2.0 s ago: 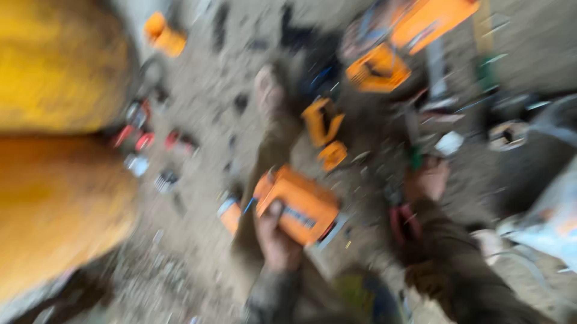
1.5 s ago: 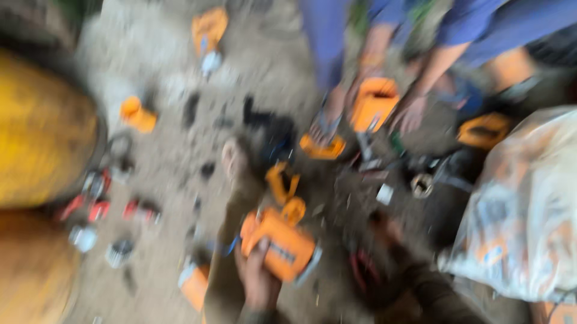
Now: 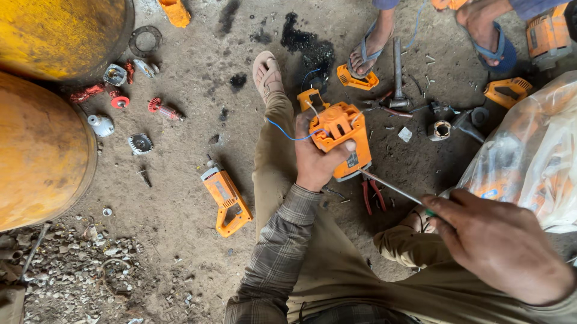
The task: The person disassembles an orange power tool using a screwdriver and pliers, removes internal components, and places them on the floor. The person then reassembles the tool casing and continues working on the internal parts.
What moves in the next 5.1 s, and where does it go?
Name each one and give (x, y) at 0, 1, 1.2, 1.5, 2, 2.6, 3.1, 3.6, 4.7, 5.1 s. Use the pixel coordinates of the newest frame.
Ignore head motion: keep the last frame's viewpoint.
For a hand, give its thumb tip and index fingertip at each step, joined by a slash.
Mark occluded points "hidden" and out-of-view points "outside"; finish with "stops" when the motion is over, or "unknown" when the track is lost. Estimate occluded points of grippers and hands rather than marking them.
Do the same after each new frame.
orange motor housing: (343, 140) (319, 124) (316, 125) (320, 131) (360, 143) (382, 139) (369, 134) (378, 133) (383, 136) (386, 129)
green-handled screwdriver: (410, 198) (367, 185) (365, 183) (409, 204) (420, 148) (448, 135) (447, 148) (465, 149) (476, 159) (508, 122)
motor armature with red fan: hidden hidden hidden hidden hidden (415, 166) (402, 174) (419, 165) (418, 165) (437, 156)
square metal end plate: (355, 173) (344, 150) (341, 150) (345, 155) (387, 176) (407, 171) (412, 183) (432, 173) (431, 177) (461, 168)
left hand: (350, 142)/(324, 112) (306, 112)/(297, 99) (304, 109)/(295, 99) (297, 114)/(296, 99) (322, 132)/(343, 110) (357, 131)/(355, 108) (356, 120)/(350, 103) (362, 116)/(359, 107) (354, 113)/(363, 113) (369, 103)/(361, 104)
right hand: (437, 223)/(426, 200) (372, 203)/(373, 188) (368, 199)/(369, 186) (412, 226)/(411, 203) (387, 196)/(415, 158) (396, 181)/(427, 154) (419, 182)/(427, 161) (419, 185)/(452, 159) (411, 193)/(453, 167) (460, 174)/(491, 148)

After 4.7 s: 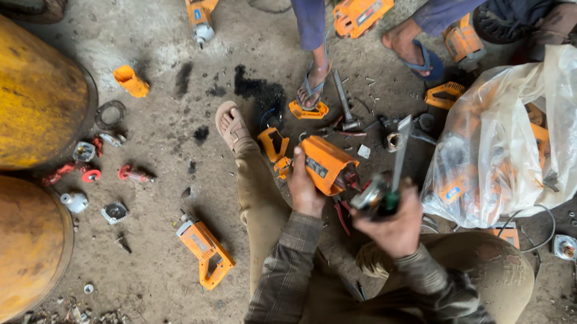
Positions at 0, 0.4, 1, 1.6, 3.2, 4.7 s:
orange motor housing: (327, 164) (326, 158) (316, 186) (314, 174) stops
green-handled screwdriver: (398, 173) (415, 137) (450, 206) (388, 181) hidden (387, 165)
motor armature with red fan: (356, 186) (372, 175) (396, 212) (352, 201) hidden (305, 196)
square metal end plate: (370, 195) (394, 181) (433, 225) (386, 211) hidden (323, 189)
left hand: (296, 148)/(307, 145) (304, 138)/(301, 139) (308, 169)/(303, 166) (378, 220)/(367, 167) (298, 216)/(293, 195) (304, 173)/(302, 181)
right hand: (357, 214)/(385, 183) (394, 187)/(414, 158) (444, 216)/(439, 199) (399, 198)/(373, 191) unknown

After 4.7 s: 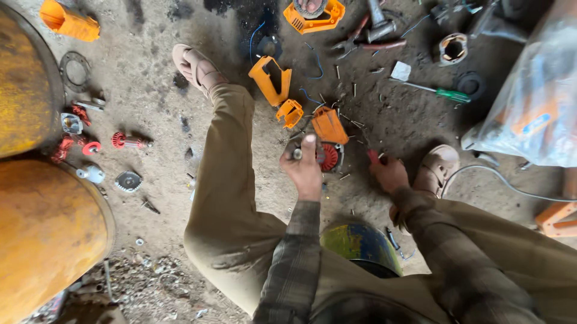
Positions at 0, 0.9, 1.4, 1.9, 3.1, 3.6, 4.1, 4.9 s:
red-handled pliers: (373, 157) (394, 214) (418, 226) (438, 205) (355, 171) stops
motor armature with red fan: (317, 156) (348, 163) (339, 159) (346, 159) (372, 104) stops
square metal end plate: (337, 157) (371, 147) (359, 139) hidden hidden hidden (365, 110) (366, 145)
left hand: (309, 138)/(309, 148) (327, 139)/(327, 148) (320, 148)/(329, 151) (336, 143)/(336, 154) (322, 114)/(315, 114) unknown
right hand: (364, 160)/(376, 157) (379, 237)/(393, 213) (399, 241)/(417, 211) (410, 231)/(418, 208) (353, 216)/(362, 197) (456, 224)/(476, 202) (443, 218)/(457, 202) (445, 225)/(447, 217)

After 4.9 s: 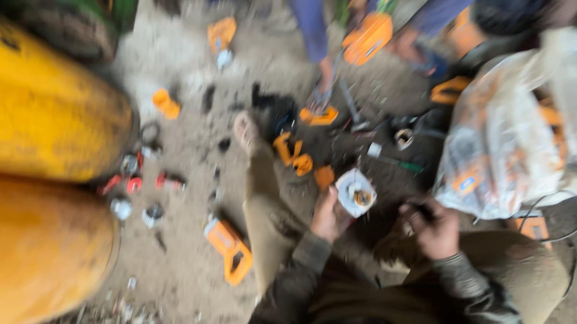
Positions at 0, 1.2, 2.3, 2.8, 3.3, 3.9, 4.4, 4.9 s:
orange motor housing: (325, 177) (325, 177) (325, 177) (325, 177) (325, 177) (330, 174) (333, 160) (276, 145)
square metal end plate: (355, 193) (331, 188) (167, 195) stops
left hand: (330, 187)/(356, 176) (300, 199)/(304, 188) (233, 269)/(231, 273) (224, 231)/(223, 228) (334, 184)/(316, 171) (316, 164)/(324, 162) (312, 149)/(323, 145) (257, 138)/(267, 132)
right hand: (404, 208)/(405, 203) (365, 213)/(373, 198) (383, 209)/(386, 203) (368, 215)/(376, 204) (355, 185)/(365, 184) (356, 160)/(353, 161) (371, 162)/(370, 162) (404, 168)/(406, 157)

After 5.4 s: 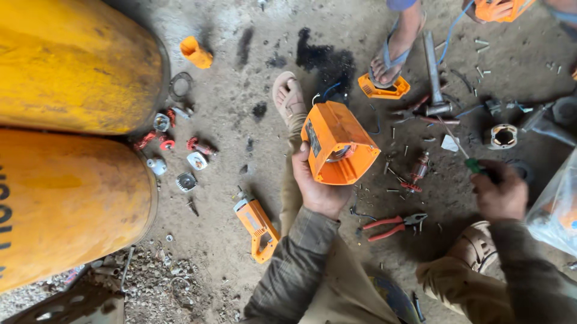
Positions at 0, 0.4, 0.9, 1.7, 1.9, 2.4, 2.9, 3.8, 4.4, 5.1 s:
orange motor housing: (338, 144) (317, 153) (315, 156) (315, 157) (313, 162) (320, 158) (322, 150) (306, 226) (303, 141) (299, 138)
green-handled screwdriver: (466, 157) (409, 262) (370, 247) (365, 253) (366, 253) (362, 252) (369, 240) outside (381, 232) (389, 217)
left hand: (301, 144)/(325, 123) (275, 159)/(296, 128) (273, 159)/(298, 129) (273, 161)/(301, 131) (272, 164)/(307, 133) (274, 166)/(296, 126) (282, 157)/(303, 130) (243, 231)/(282, 188) (255, 145)/(280, 118) (253, 149)/(279, 115)
right hand: (479, 174)/(483, 164) (438, 302)/(440, 281) (401, 275)/(388, 261) (397, 281)/(383, 266) (399, 280)/(383, 268) (393, 274)/(378, 263) (370, 260)/(381, 243) outside (405, 270)/(420, 250) (415, 250)/(426, 218)

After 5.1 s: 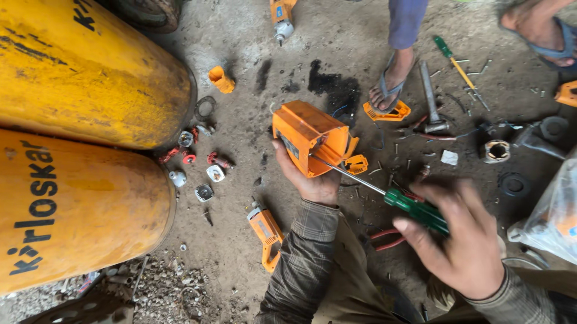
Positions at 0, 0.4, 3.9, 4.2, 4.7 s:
right hand: (406, 218)/(414, 190) (404, 229)/(405, 226) unknown

